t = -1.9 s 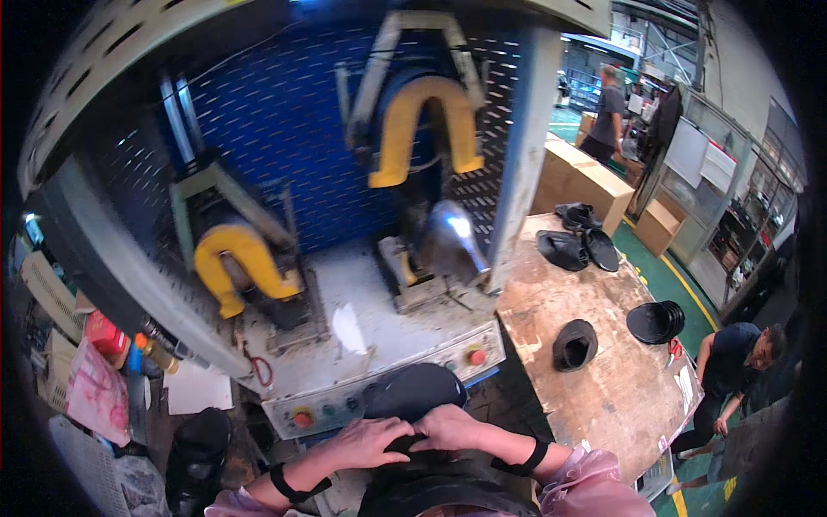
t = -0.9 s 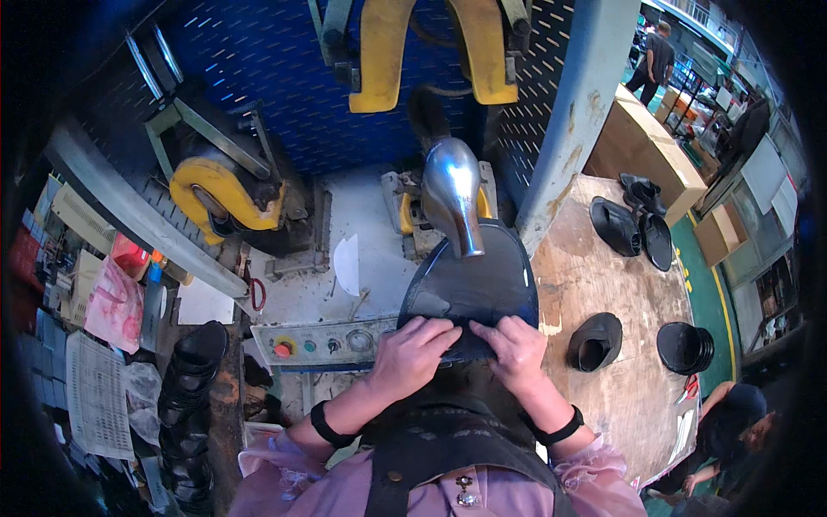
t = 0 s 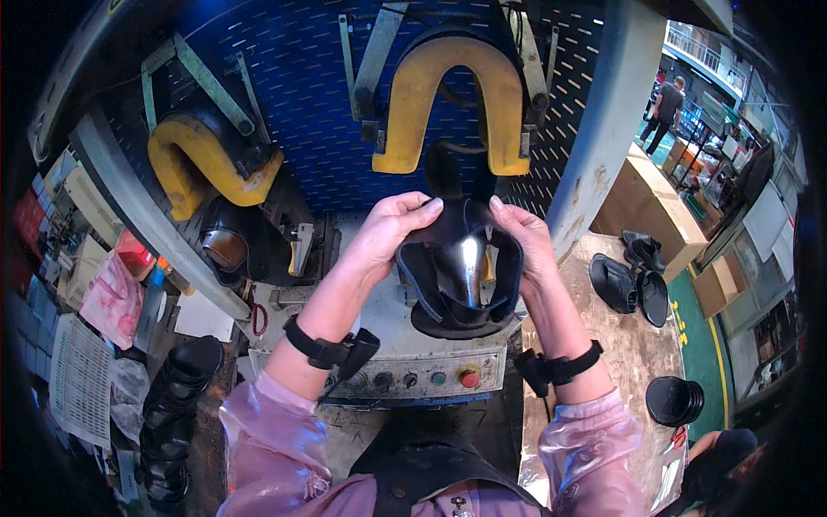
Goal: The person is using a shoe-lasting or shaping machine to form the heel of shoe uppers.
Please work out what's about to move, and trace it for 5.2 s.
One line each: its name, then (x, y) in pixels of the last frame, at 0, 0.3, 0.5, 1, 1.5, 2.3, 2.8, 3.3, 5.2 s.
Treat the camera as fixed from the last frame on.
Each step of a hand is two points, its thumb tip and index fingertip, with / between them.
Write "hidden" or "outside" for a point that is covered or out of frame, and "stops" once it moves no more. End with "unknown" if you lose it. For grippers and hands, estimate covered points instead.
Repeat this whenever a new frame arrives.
black leather shoe upper: (460, 278) (459, 275) (457, 282) (455, 287) (453, 280) (462, 286) (480, 272) (495, 490) hidden
left hand: (440, 200)/(443, 212) (440, 189)/(440, 205) (430, 200)/(432, 215) (451, 200)/(453, 185) (452, 193)/(463, 183) (445, 191)/(452, 180) (471, 195)/(480, 178) (521, 447)/(531, 438) unknown
right hand: (494, 201)/(488, 210) (487, 198)/(481, 210) (482, 203)/(482, 216) (474, 198)/(476, 187) (489, 206)/(491, 197) (485, 199)/(491, 194) (528, 219)/(522, 199) (550, 465)/(546, 454) unknown

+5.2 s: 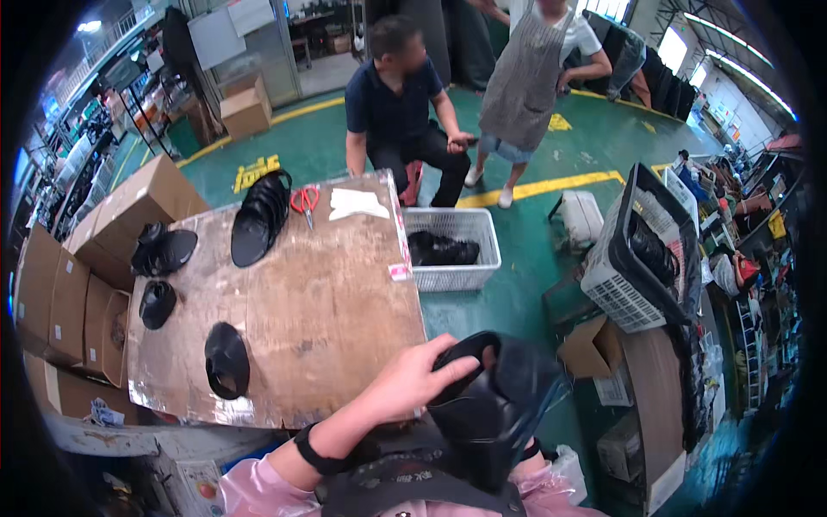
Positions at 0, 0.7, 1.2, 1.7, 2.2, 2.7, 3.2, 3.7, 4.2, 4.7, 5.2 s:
black leather shoe upper: (498, 403) (499, 343) (402, 387) (364, 404) (387, 381) (361, 459) (352, 456) (353, 460) (349, 458) (346, 449) (354, 449)
left hand: (469, 364)/(460, 356) (428, 347)/(419, 361) (358, 399)/(353, 406) (320, 420)/(311, 438) (341, 396)/(348, 381) (329, 390)/(336, 389) (302, 392)/(330, 400) (300, 402)/(316, 387) (287, 400)/(311, 383) (289, 394)/(304, 383) (298, 397)/(313, 392)
right hand: (525, 413)/(513, 404) (481, 351)/(473, 337) (405, 395)/(396, 377) (357, 407)/(341, 386) (351, 422)/(337, 397) (366, 406)/(359, 390) (355, 408)/(354, 393) (331, 407)/(342, 396) (320, 403)/(325, 392) (305, 404)/(311, 391) (305, 401)/(320, 389)

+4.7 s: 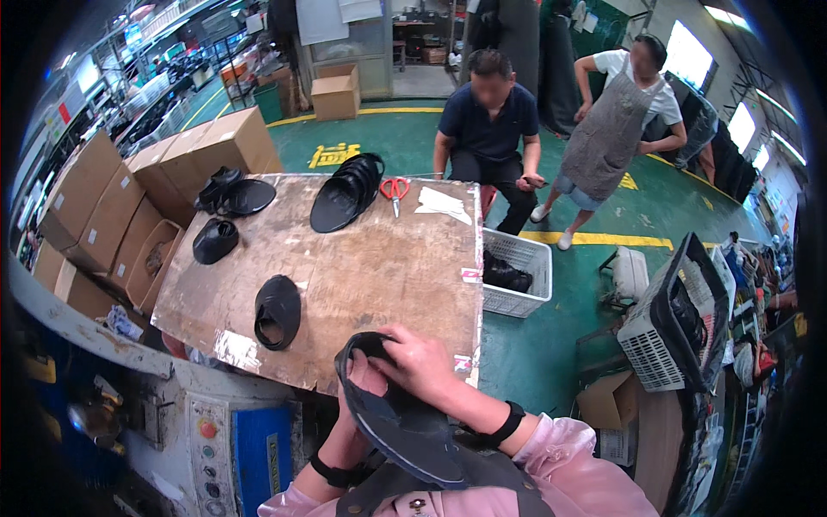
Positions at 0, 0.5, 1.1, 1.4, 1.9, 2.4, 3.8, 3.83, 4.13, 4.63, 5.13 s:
black leather shoe upper: (398, 416) (409, 417) (396, 427) (388, 438) (330, 457) (327, 464) (253, 404) (249, 411) (252, 420) (260, 437) (305, 443)
left hand: (359, 351)/(376, 344) (368, 355)/(381, 356) (335, 354)/(357, 346) (336, 358)/(345, 354) (316, 370)/(317, 362) (288, 382)/(286, 376) (219, 443)/(225, 438) (219, 453)/(224, 447) (216, 480)/(214, 468) (254, 484)/(262, 473) (287, 471)/(286, 457)
right hand: (377, 362)/(386, 351) (381, 358)/(401, 349) (365, 358)/(391, 350) (352, 367)/(366, 345) (326, 379)/(327, 365) (301, 386)/(302, 367) (245, 403)/(239, 378) (247, 411)/(240, 385) (247, 424)/(237, 400) (264, 451)/(242, 426) (306, 467)/(306, 468)

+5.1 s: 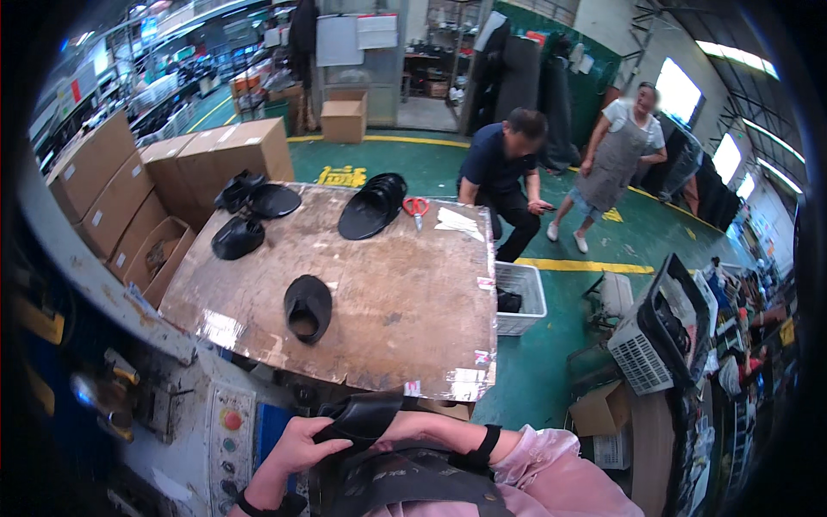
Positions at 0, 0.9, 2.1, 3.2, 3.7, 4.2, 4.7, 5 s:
black leather shoe upper: (362, 419) (387, 400) (406, 362) (494, 268) (528, 256) (534, 255) (545, 255) (554, 252)
left hand: (348, 446)/(343, 433) (370, 417)/(367, 402) (395, 411)/(400, 382) (466, 343)/(467, 339) (494, 330)/(497, 325) (500, 322)/(507, 318) (510, 315)/(517, 311) (516, 314)/(526, 310)
right hand: (359, 445)/(356, 449) (371, 400)/(365, 397) (434, 415)/(434, 415) (495, 337)/(500, 333) (516, 329)/(517, 322) (517, 326)/(520, 319) (525, 321)/(531, 315) (532, 321)/(538, 315)

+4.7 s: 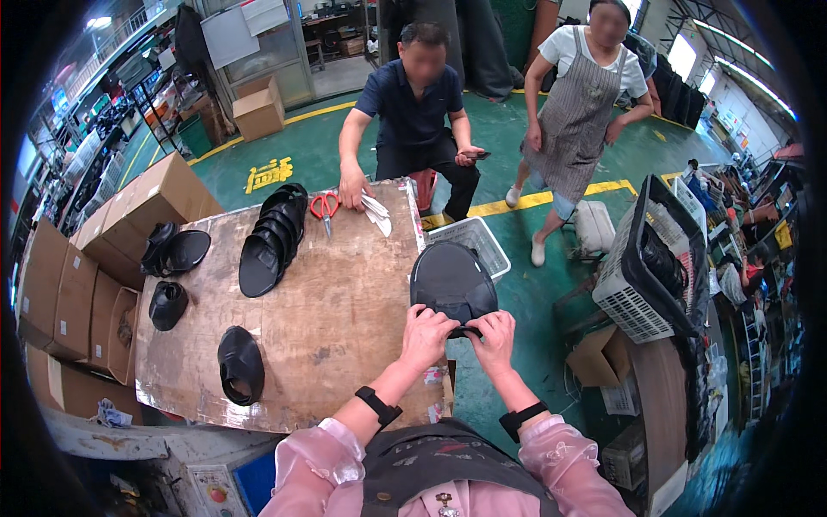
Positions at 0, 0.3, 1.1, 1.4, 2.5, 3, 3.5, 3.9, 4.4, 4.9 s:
black leather shoe upper: (454, 287) (464, 283) (450, 357) (453, 361) (530, 284) stops
left hand: (448, 332)/(455, 325) (452, 332)/(464, 326) (444, 372)/(450, 361) (415, 401)/(419, 389) (320, 454)/(327, 456) (336, 462)/(341, 461) (345, 476)/(349, 476) stops
right hand: (470, 333)/(474, 327) (478, 334)/(481, 328) (477, 373)/(485, 362) (475, 349)/(482, 334) (498, 425)/(499, 419) (448, 441)/(447, 439) (457, 462)/(459, 457) stops

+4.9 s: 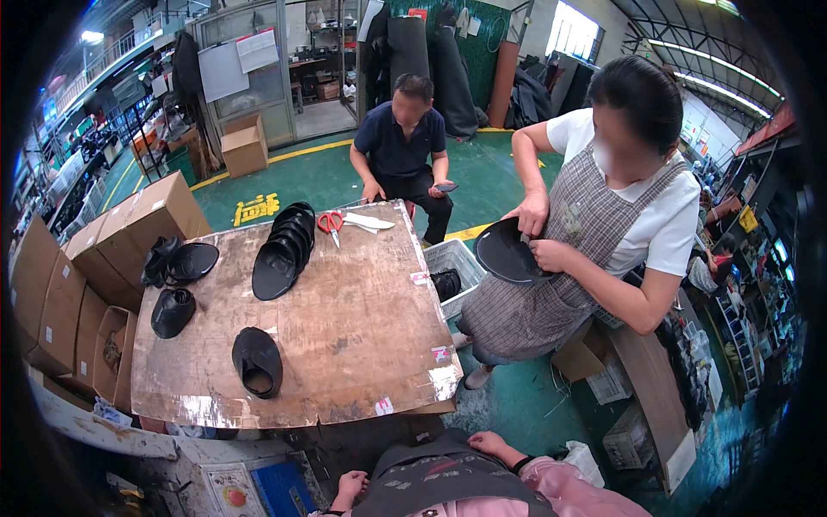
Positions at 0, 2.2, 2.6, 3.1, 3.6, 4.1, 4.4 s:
black leather shoe upper: (513, 252) (513, 252) (513, 252) (513, 252) (488, 366) (486, 357) (464, 382)
left hand: (362, 474)/(366, 473) (372, 453)/(377, 446) (389, 447)/(391, 438) (404, 451)/(407, 442) (434, 397)/(445, 394) (457, 379)/(467, 375) (425, 405)/(435, 399)
right hand: (468, 444)/(467, 442) (470, 449)/(468, 445) (466, 448)/(463, 445) (466, 452)/(463, 448) (478, 451)/(473, 445) (539, 359)/(532, 354) (507, 341)/(492, 338)

